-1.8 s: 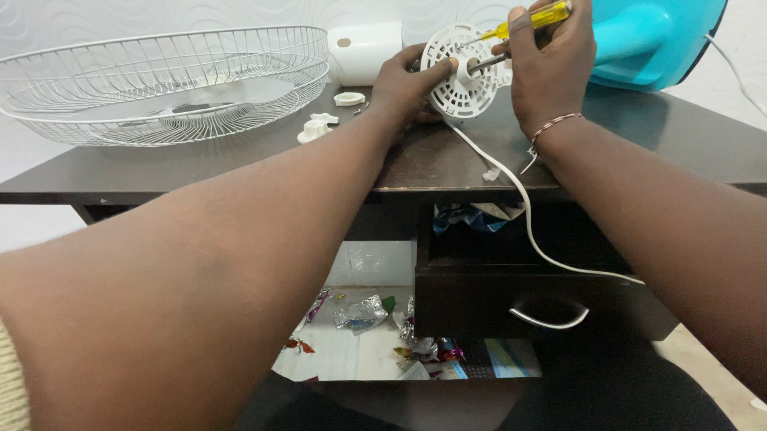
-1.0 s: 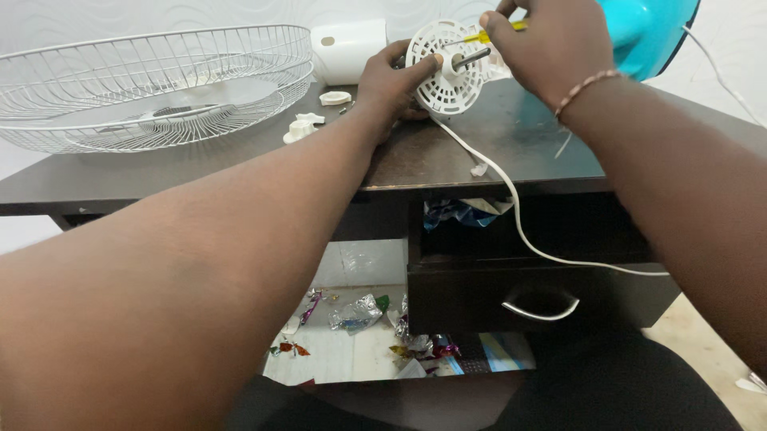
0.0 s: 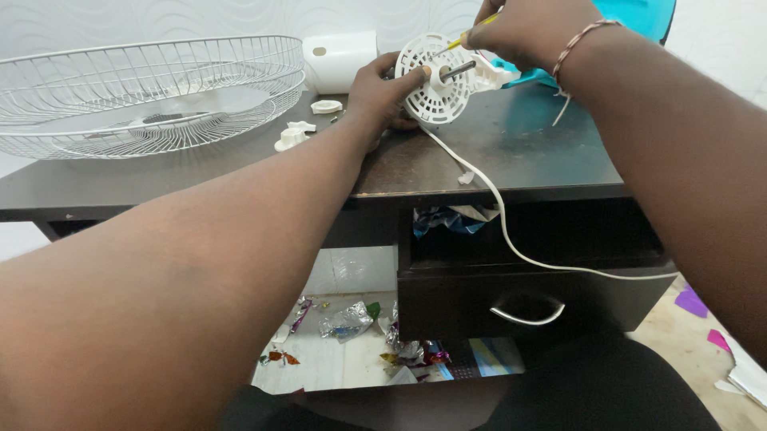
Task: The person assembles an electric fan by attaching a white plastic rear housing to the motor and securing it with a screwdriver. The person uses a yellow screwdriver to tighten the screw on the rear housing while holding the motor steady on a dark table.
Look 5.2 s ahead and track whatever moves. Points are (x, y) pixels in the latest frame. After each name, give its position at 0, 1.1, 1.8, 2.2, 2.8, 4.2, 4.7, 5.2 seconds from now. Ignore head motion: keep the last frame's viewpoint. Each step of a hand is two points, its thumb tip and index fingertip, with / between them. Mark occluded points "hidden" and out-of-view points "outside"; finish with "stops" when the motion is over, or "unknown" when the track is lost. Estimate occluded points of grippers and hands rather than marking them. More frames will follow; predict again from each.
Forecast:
yellow screwdriver: (465, 38) (451, 61) (455, 58) (458, 62) (465, 69) (473, 67) (469, 65) (458, 72)
left hand: (425, 74)/(410, 59) (430, 70)/(413, 53) (431, 75)/(413, 59) (431, 78)/(410, 65) (431, 79)/(425, 56) (427, 55)/(424, 56) stops
right hand: (468, 45)/(489, 40) (462, 60)/(483, 51) (468, 63)/(486, 52) (468, 66)/(488, 55) (471, 60)/(487, 74) (471, 50)/(489, 71) (467, 67)/(485, 58) (464, 70)/(473, 88)

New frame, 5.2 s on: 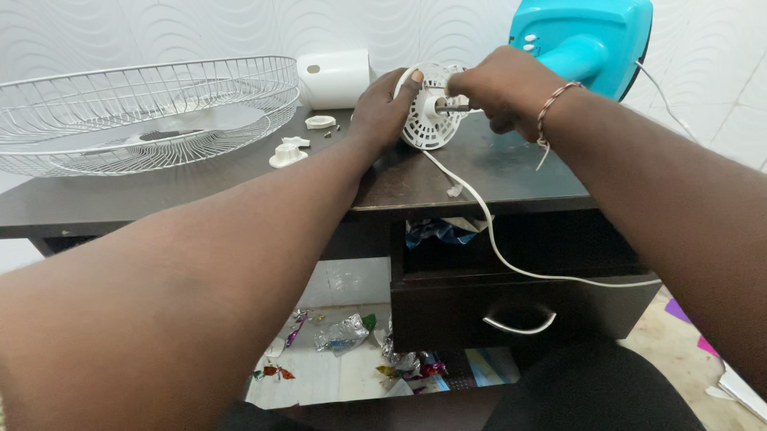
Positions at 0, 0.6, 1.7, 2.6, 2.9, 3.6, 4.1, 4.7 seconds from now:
yellow screwdriver: (447, 89) (452, 86) (452, 84) (449, 80) (457, 84) (496, 101) (498, 117) (482, 138)
right hand: (453, 88)/(462, 104) (452, 75)/(465, 95) (459, 83)/(469, 87) (453, 74)/(471, 72) (452, 69)/(467, 96) (515, 83)/(510, 116) (509, 107)/(521, 119) (482, 142)/(496, 142)

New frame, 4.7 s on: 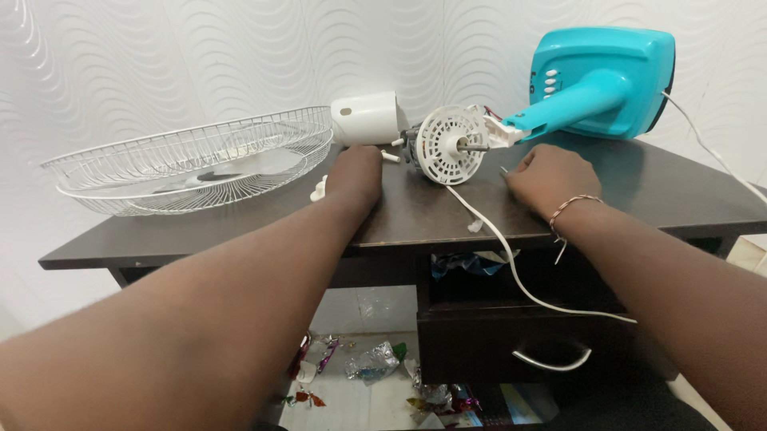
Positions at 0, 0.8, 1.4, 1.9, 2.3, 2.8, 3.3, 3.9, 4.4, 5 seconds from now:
yellow screwdriver: (507, 172) hidden hidden (505, 193) stops
fan motor with round white plastic housing: (449, 145) (449, 145) (449, 145) (441, 147) (439, 147) (446, 147) (434, 130) (426, 127) stops
small metal screw: hidden (452, 161) (459, 166) (483, 140) (483, 146) (483, 144) (470, 131) (460, 132) (455, 137) (448, 140)
left hand: (365, 167)/(372, 168) (447, 167)/(439, 152) (448, 163)/(430, 139) (446, 157)/(387, 134) (434, 155)/(409, 142) (435, 152)/(416, 146) (420, 128)/(414, 132) (406, 118)/(402, 129) (405, 115)/(401, 130) (407, 119)/(409, 130)
right hand: (508, 176)/(523, 175) (472, 175)/(469, 166) (469, 175)/(465, 161) (488, 146)/(486, 137) (487, 150)/(489, 146) (488, 144)/(493, 146) (478, 130)/(477, 130) (461, 136)/(462, 135) (457, 141)/(459, 138) (452, 143)/(454, 136)

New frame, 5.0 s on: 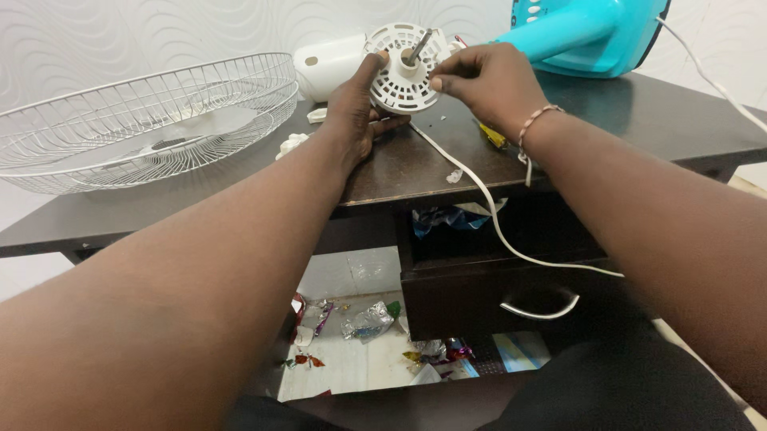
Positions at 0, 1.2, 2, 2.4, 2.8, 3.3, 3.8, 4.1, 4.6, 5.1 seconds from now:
yellow screwdriver: (491, 134) (491, 134) (491, 134) (491, 134) (491, 134) (491, 134) (491, 134) (491, 134) (493, 135) (478, 38)
left hand: (384, 59)/(387, 74) (383, 55)/(382, 76) (377, 54)/(381, 74) (391, 56)/(397, 70) (399, 72)/(390, 74) stops
right hand: (433, 83)/(436, 75) (410, 86)/(430, 81) (407, 78)/(409, 87) (413, 72)/(417, 83) (416, 72)/(418, 82) (415, 73)/(417, 83) (411, 71)/(413, 84) (442, 62)/(446, 77) (506, 132)/(466, 131) (474, 51)/(487, 16)

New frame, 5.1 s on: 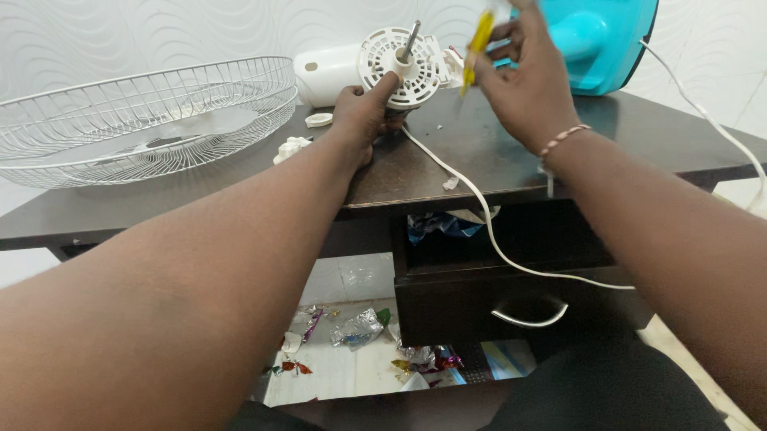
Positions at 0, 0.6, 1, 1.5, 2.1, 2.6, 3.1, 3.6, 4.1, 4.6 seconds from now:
yellow screwdriver: (476, 50) (451, 36) (451, 36) (434, 29) (433, 33) (435, 36) (429, 45) (424, 47) (428, 49) (436, 43)
right hand: (471, 62)/(484, 30) (447, 38)/outside (445, 41)/outside (425, 32)/outside (432, 35)/outside (432, 37)/outside (418, 38)/outside (404, 52)/(412, 9) (412, 61)/(425, 25) (432, 41)/outside

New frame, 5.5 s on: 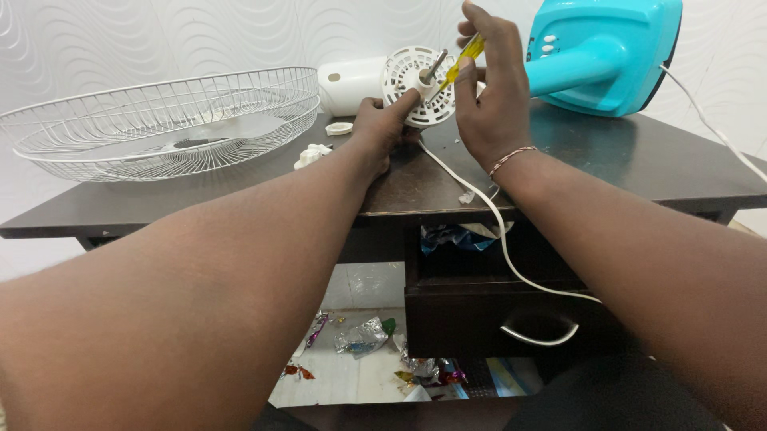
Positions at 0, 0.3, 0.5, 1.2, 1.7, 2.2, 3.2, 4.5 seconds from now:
right hand: (465, 60)/(466, 13) (438, 63)/(443, 20) (460, 63)/(461, 19) (437, 62)/(448, 28) (452, 54)/(460, 9) (440, 62)/(453, 21) (450, 58)/(454, 28) (445, 62)/(463, 19)

